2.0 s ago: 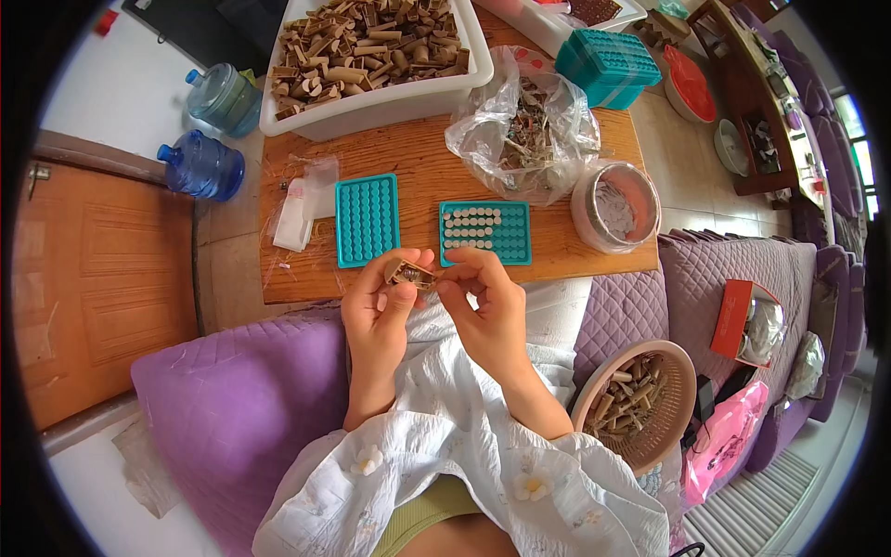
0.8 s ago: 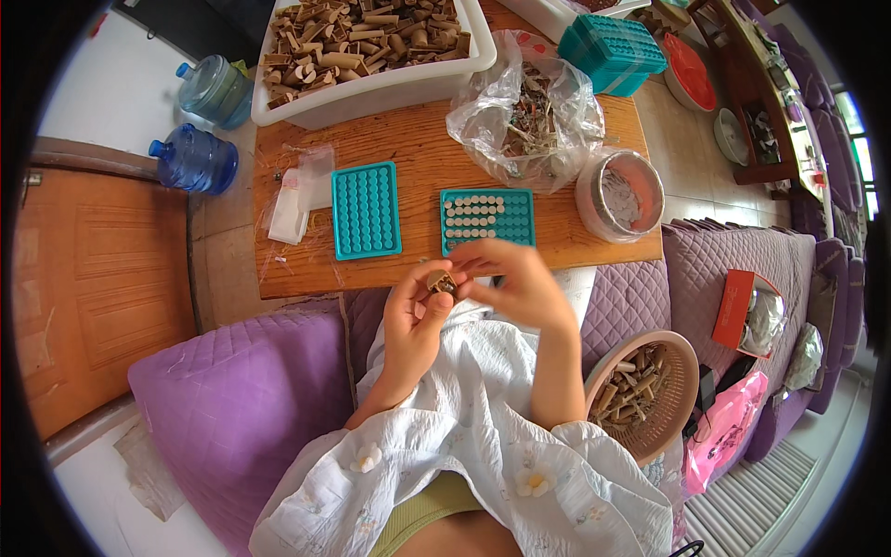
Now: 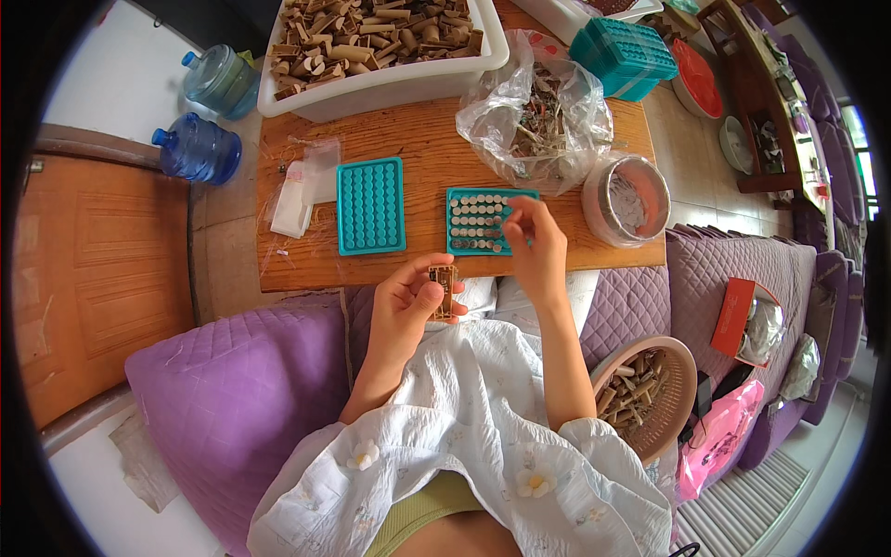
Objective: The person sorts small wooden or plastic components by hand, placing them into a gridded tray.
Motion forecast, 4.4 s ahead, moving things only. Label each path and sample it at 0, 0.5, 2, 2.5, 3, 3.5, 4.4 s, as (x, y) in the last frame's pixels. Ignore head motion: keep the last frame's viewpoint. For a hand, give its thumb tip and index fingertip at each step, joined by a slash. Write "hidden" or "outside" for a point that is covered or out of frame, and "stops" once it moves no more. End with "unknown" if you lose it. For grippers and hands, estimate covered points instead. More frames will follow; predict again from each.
left hand: (437, 285)/(446, 260) (444, 291)/(451, 268) (454, 299)/(460, 277) (439, 297)/(449, 280) (460, 305)/(462, 270) (463, 301)/(464, 272) (437, 312)/(449, 297)
right hand: (510, 226)/(511, 206) (476, 289)/(476, 277) (489, 284)/(487, 276) (506, 201)/(503, 191) (474, 296)/(481, 287) (474, 297)/(479, 289) (463, 101)/(461, 82)

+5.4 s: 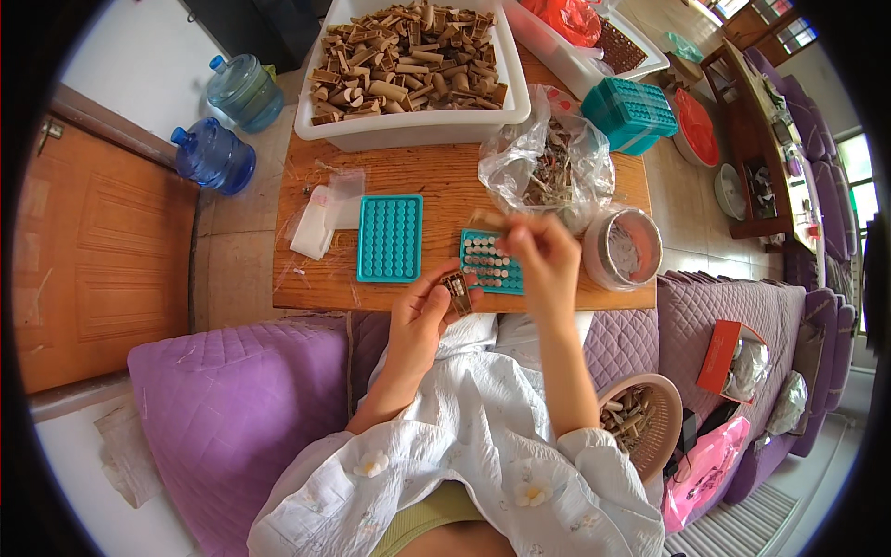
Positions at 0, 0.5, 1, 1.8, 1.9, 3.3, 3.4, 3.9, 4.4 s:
brown plastic casing half with circuit: (458, 292) (464, 294) (485, 305) (447, 294) (435, 288) (496, 310) (500, 316) (508, 322) (510, 327)
brown plastic casing cover: (489, 220) (488, 312) (497, 305) (452, 296) (440, 289) (499, 311) (502, 316) (511, 322) (512, 327)
left hand: (443, 285)/(458, 264) (460, 305)/(464, 270) (492, 320)/(491, 284) (456, 296)/(465, 275) (436, 285)/(449, 268) (473, 291)/(504, 290) (476, 292)/(509, 295) (491, 297)/(520, 298) (493, 303)/(522, 305)
right hand: (516, 229)/(511, 222) (493, 332)/(500, 309) (493, 326)/(505, 304) (499, 306)/(497, 292) (518, 296)/(517, 281) (534, 302)/(539, 298) (530, 305)/(535, 300) (544, 314)/(549, 307) (543, 320)/(548, 313)

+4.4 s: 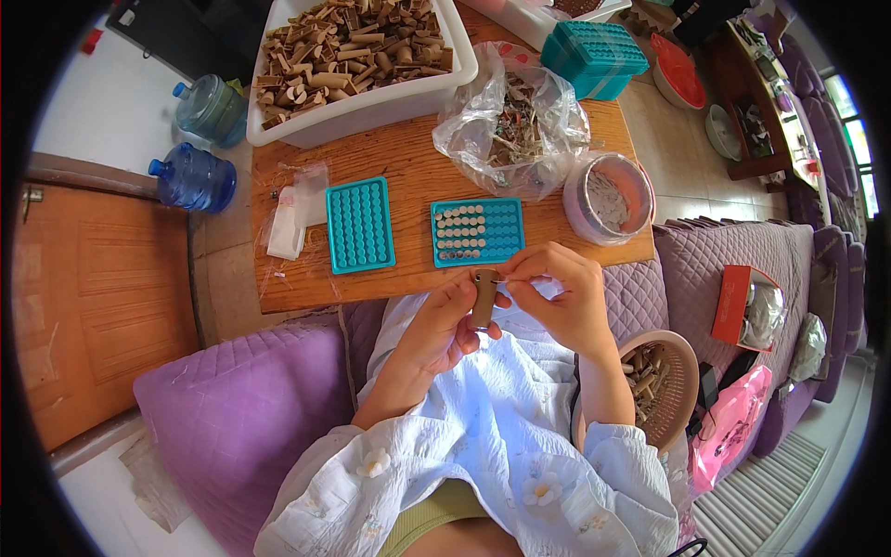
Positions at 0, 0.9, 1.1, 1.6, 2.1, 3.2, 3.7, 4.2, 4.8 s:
brown plastic casing half with circuit: (482, 299) (500, 303) (508, 313) (522, 300) hidden hidden hidden hidden hidden
brown plastic casing cover: (484, 299) (503, 303) (511, 313) (524, 300) hidden hidden hidden hidden hidden
small circuit module with cord: hidden hidden hidden hidden hidden hidden (574, 74) (604, 89) (631, 216)
small circuit module with bundled cord: hidden hidden hidden hidden hidden hidden hidden (538, 156) (559, 319)
left hand: (457, 277)/(494, 273) (498, 285)/(518, 282) (509, 296)/(527, 299) (507, 288)/(532, 303) (494, 262)/(510, 254) (401, 68)/(397, 62) (381, 46)/(378, 44) (393, 91)/(403, 88) (498, 289)/(522, 282)
right hand: (514, 287)/(517, 280) (526, 289)/(528, 282) (534, 302)/(536, 298) (534, 283)/(531, 271) (643, 323)/(644, 321) (525, 105)/(533, 106) (573, 77)/(572, 77) (620, 95)/(600, 86) (655, 227)/(633, 207)

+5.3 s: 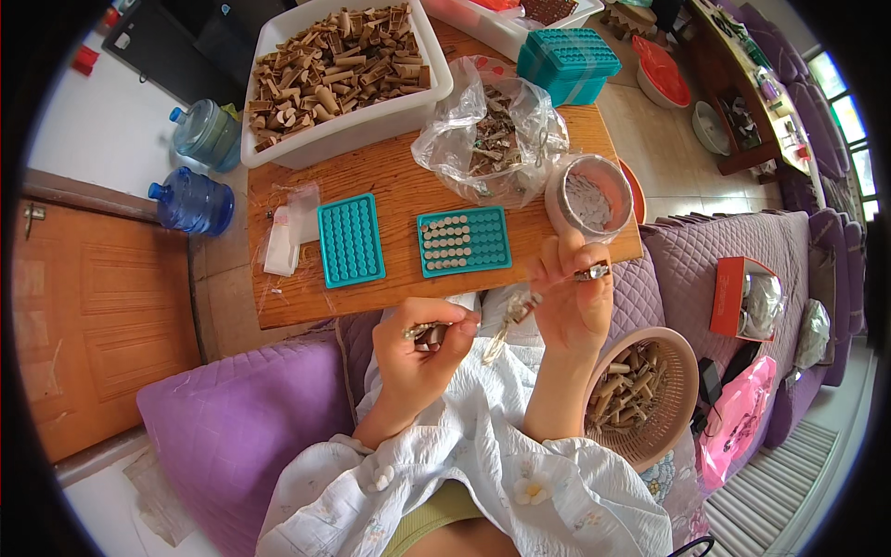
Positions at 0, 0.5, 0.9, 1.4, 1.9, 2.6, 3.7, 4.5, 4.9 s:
brown plastic casing half: (433, 336) (448, 339) (447, 336) (380, 236) (379, 232) (457, 282) (436, 269) (441, 253) (450, 259)
small circuit module with cord: (592, 273) (574, 296) (524, 303) (591, 248) (526, 251) (473, 287) (433, 267) (440, 252) (450, 259)
small circuit module with bundled cord: (507, 326) (509, 348) (493, 333) (407, 230) (359, 225) stops
left hand: (470, 321)/(455, 316) (483, 329)/(466, 323) (480, 324)/(468, 317) (403, 226)/(397, 225) (355, 222)/(335, 203) (472, 313)/(455, 254) (424, 273)/(429, 242) (425, 251)/(431, 225) (454, 265)/(455, 240)
right hand: (611, 282)/(586, 253) (577, 317)/(560, 285) (509, 320)/(515, 293) (581, 254)/(577, 238) (525, 262)/(527, 232) (480, 297)/(493, 294) (470, 292)/(482, 267) (472, 272)/(475, 235) (456, 270)/(460, 236)

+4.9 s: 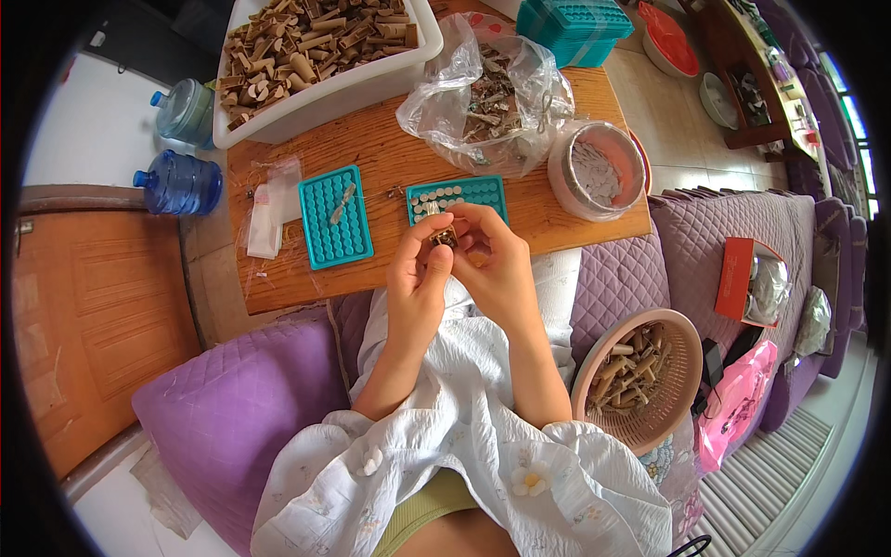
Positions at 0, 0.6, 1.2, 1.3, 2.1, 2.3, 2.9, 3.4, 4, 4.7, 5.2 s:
brown plastic casing half: (443, 240) (408, 260) (408, 268) (408, 269) (417, 275) (413, 283) (406, 273) (411, 270) (413, 263) (441, 270) (454, 273)
small circuit module with cord: (443, 240) (408, 257) (407, 266) (408, 267) (414, 266) (407, 268) (405, 267) (409, 266) (411, 261) (438, 263) (451, 265)
left hand: (448, 247)/(448, 217) (405, 251)/(411, 229) (403, 259)/(412, 236) (403, 260)/(412, 236) (418, 274)/(421, 240) (414, 270)/(423, 248) (404, 269)/(414, 244) (398, 262)/(414, 237) (402, 263)/(414, 239) (435, 266)/(446, 244) (454, 271)/(463, 247)
right hand: (450, 251)/(454, 213) (487, 205)/(488, 185) (471, 185)/(466, 164) (467, 189)/(461, 168) (435, 267)/(427, 250) (441, 268)/(423, 261) (476, 199)/(470, 187) (463, 272)/(435, 258) (447, 287)/(427, 273) (465, 262)/(460, 247) (464, 268)/(461, 261)

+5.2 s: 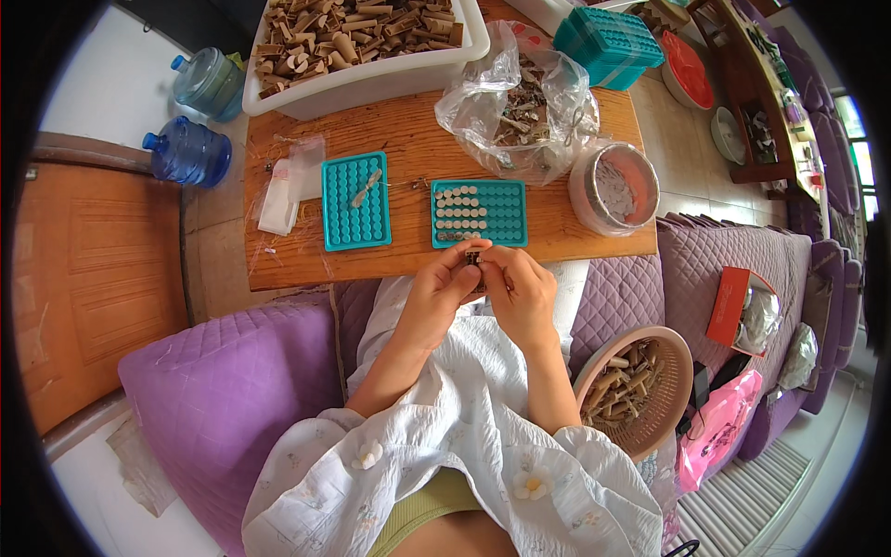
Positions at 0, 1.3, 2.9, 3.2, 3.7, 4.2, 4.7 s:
brown plastic casing half: (475, 269) (468, 278) (435, 269) (439, 265) (450, 269) (473, 302) (430, 271)
small circuit module with cord: (473, 260) (468, 273) (435, 265) (438, 259) (447, 261) (438, 265) (429, 269)
left hand: (475, 266)/(485, 244) (465, 267)/(482, 251) (434, 258)/(448, 245) (439, 254)/(447, 235) (450, 267)/(455, 240) (479, 314)/(486, 293) (432, 280)/(446, 261)
right hand: (485, 265)/(485, 257) (571, 256)/(556, 248) (494, 214)/(494, 190) (489, 212)/(481, 190) (465, 259)/(464, 245) (485, 292)/(462, 251) (453, 36)/(451, 18)

